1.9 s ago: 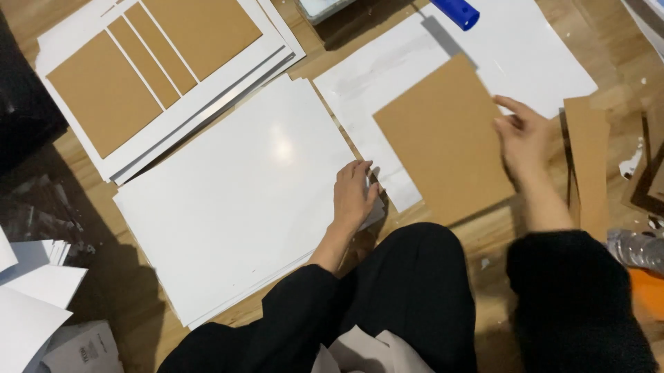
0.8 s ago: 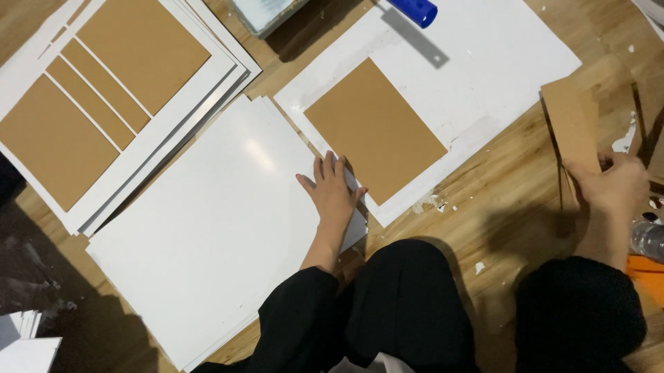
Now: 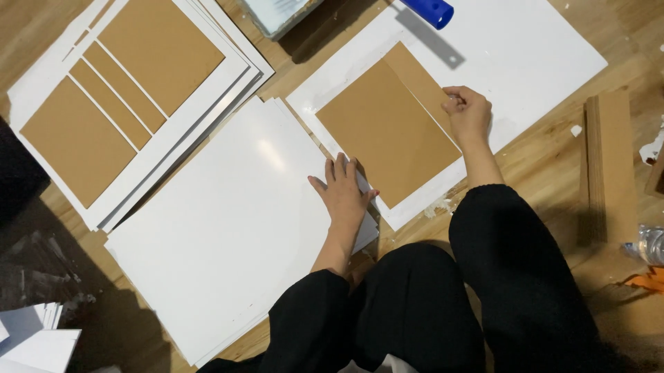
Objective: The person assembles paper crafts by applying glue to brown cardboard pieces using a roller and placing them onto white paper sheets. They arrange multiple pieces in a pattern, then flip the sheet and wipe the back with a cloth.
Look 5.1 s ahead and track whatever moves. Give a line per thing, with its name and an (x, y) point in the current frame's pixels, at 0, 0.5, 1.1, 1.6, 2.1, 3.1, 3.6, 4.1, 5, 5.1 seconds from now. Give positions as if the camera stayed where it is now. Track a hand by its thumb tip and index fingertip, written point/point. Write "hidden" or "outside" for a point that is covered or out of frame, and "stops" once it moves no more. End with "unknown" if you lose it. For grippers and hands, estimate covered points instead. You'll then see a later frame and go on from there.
narrow brown cardboard strip: (616, 162) (616, 162) (614, 150) (499, 94) (448, 83) (451, 83) (508, 115) (492, 94) (438, 79) (438, 79)
right hand: (446, 109)/(448, 94) (490, 101)/(494, 92) (601, 159)/(640, 160) (499, 105)/(517, 86) (456, 77)/(456, 77) (463, 83)/(464, 79) (529, 110)/(491, 120) (502, 91)/(501, 81) (474, 50)/(469, 48) (498, 4)/(475, 5)

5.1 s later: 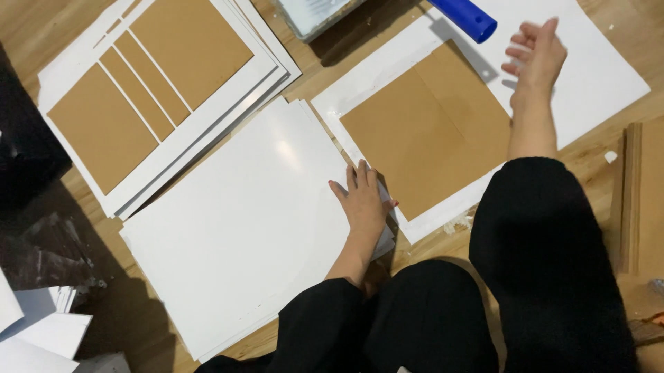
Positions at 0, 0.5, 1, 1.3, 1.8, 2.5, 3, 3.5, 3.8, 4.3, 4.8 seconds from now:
glue roller with blue handle: (454, 9) outside (419, 39) (422, 51) (515, 245) (531, 277) (509, 267) (591, 256) (522, 170) (628, 258) (525, 175)
left hand: (395, 203)/(373, 173) (391, 199)/(373, 171) (393, 200)/(378, 174) (383, 195)/(379, 188) (381, 243)/(381, 236) (385, 247)/(381, 238) (384, 246)/(381, 238) (396, 238)/(392, 221) (394, 234)/(395, 219) (398, 233)/(397, 216) (400, 231)/(402, 218)
right hand: (543, 24)/(518, 22) (480, 38)/outside (464, 85)/(436, 45) (466, 115)/(454, 56) (574, 313)/(553, 263) (624, 354)/(568, 298) (607, 345)/(547, 289) outside/(650, 304) (588, 233)/(556, 185) outside (604, 239)/(559, 196)

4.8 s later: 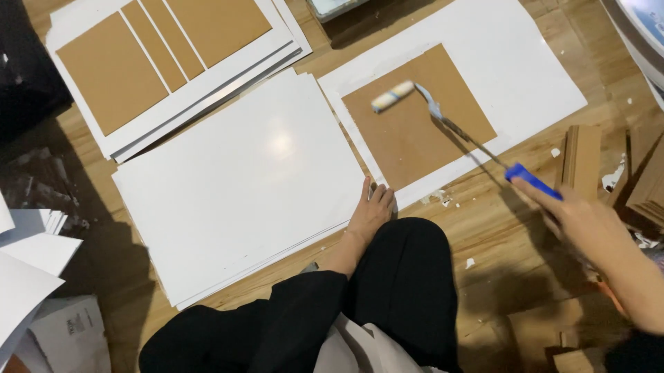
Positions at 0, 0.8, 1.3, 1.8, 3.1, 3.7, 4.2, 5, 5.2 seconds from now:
large brown cardboard rectangle: (400, 125) (400, 125) (400, 125) (400, 125) (400, 125) (400, 125) (400, 125) (411, 120) (414, 120)
glue roller with blue handle: (496, 160) (524, 117) (610, 213) (542, 122) (583, 236) (484, 104) outside outside outside
left hand: (387, 206)/(389, 195) (391, 202)/(391, 198) (394, 205)/(393, 195) (392, 200)/(390, 196) (390, 205)/(391, 196) (389, 202)/(391, 194) (387, 171)/(391, 171) (392, 169)/(394, 176) (384, 156)/(396, 171)
right hand: (549, 217)/(519, 180) (569, 169)/(549, 133) (636, 278)/(633, 241) (588, 178)/(567, 138) (631, 298)/(633, 277) (534, 149)/(505, 116) (464, 45)/(461, 6) (390, 155)/(401, 150) (393, 153)/(400, 140)

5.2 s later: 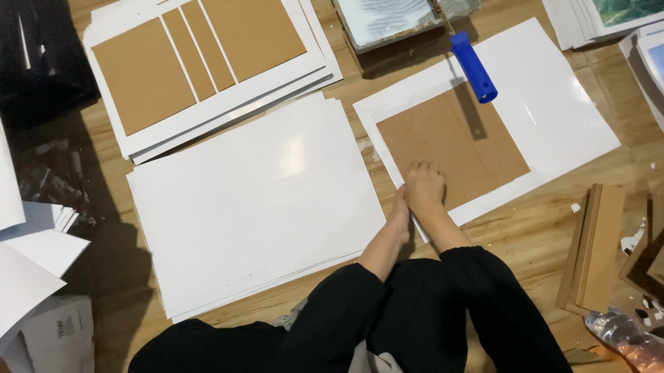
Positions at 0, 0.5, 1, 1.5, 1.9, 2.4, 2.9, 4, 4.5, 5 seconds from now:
large brown cardboard rectangle: (435, 153) (444, 147) (425, 136) (235, 204) (214, 215) (214, 213) (217, 213) (221, 218) (218, 224) (218, 224)
left hand: (404, 185)/(413, 202) (395, 182)/(402, 213) (355, 212)/(381, 217) (169, 257)/(183, 249) (183, 249)/(184, 244) (181, 249)/(182, 246) (187, 247)/(189, 245) (193, 249)/(194, 248) stops
right hand: (411, 183)/(419, 171) (420, 164)/(427, 165) (449, 131)/(461, 129) (270, 210)/(267, 208) (237, 224)/(236, 224) (241, 223)/(242, 223) (241, 224)/(243, 223) (241, 231)/(243, 231) stops

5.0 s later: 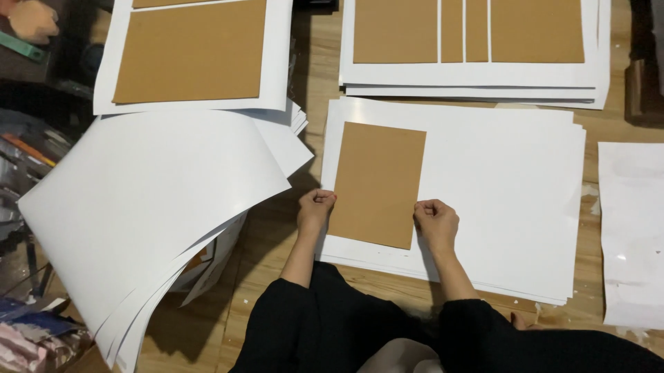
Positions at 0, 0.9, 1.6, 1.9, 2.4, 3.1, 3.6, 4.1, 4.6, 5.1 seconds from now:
large brown cardboard rectangle: (377, 184) (381, 179) (386, 179) (386, 178) (385, 178) (386, 176) (386, 174) (386, 175) (386, 178) (384, 180)
left hand: (333, 198)/(332, 197) (336, 195)/(334, 194) (337, 194)/(334, 192) (337, 194)/(333, 191) (338, 195)/(335, 194) (343, 193)/(342, 193) (325, 203)/(325, 196) (327, 208)/(328, 199) (326, 211)/(329, 205) (337, 206)/(339, 200)
right hand: (416, 212)/(416, 211) (419, 208)/(420, 207) (424, 209)/(425, 208) stops

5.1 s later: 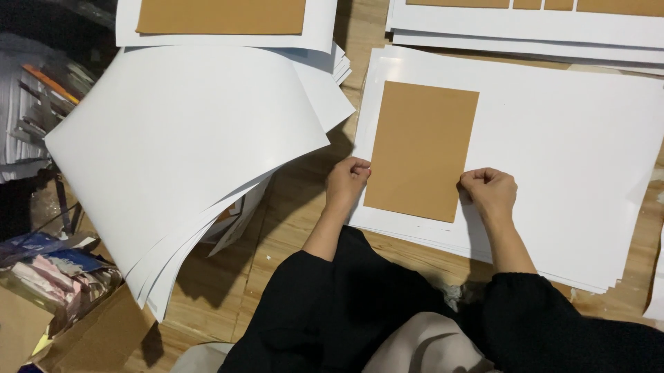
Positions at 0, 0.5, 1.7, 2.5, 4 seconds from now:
large brown cardboard rectangle: (421, 151) (423, 149) (431, 154) (433, 157) (450, 168)
right hand: (463, 182)/(465, 182) (461, 184)/(468, 180) (463, 188)/(471, 184) (465, 190)/(472, 187) (497, 189)/(503, 184)

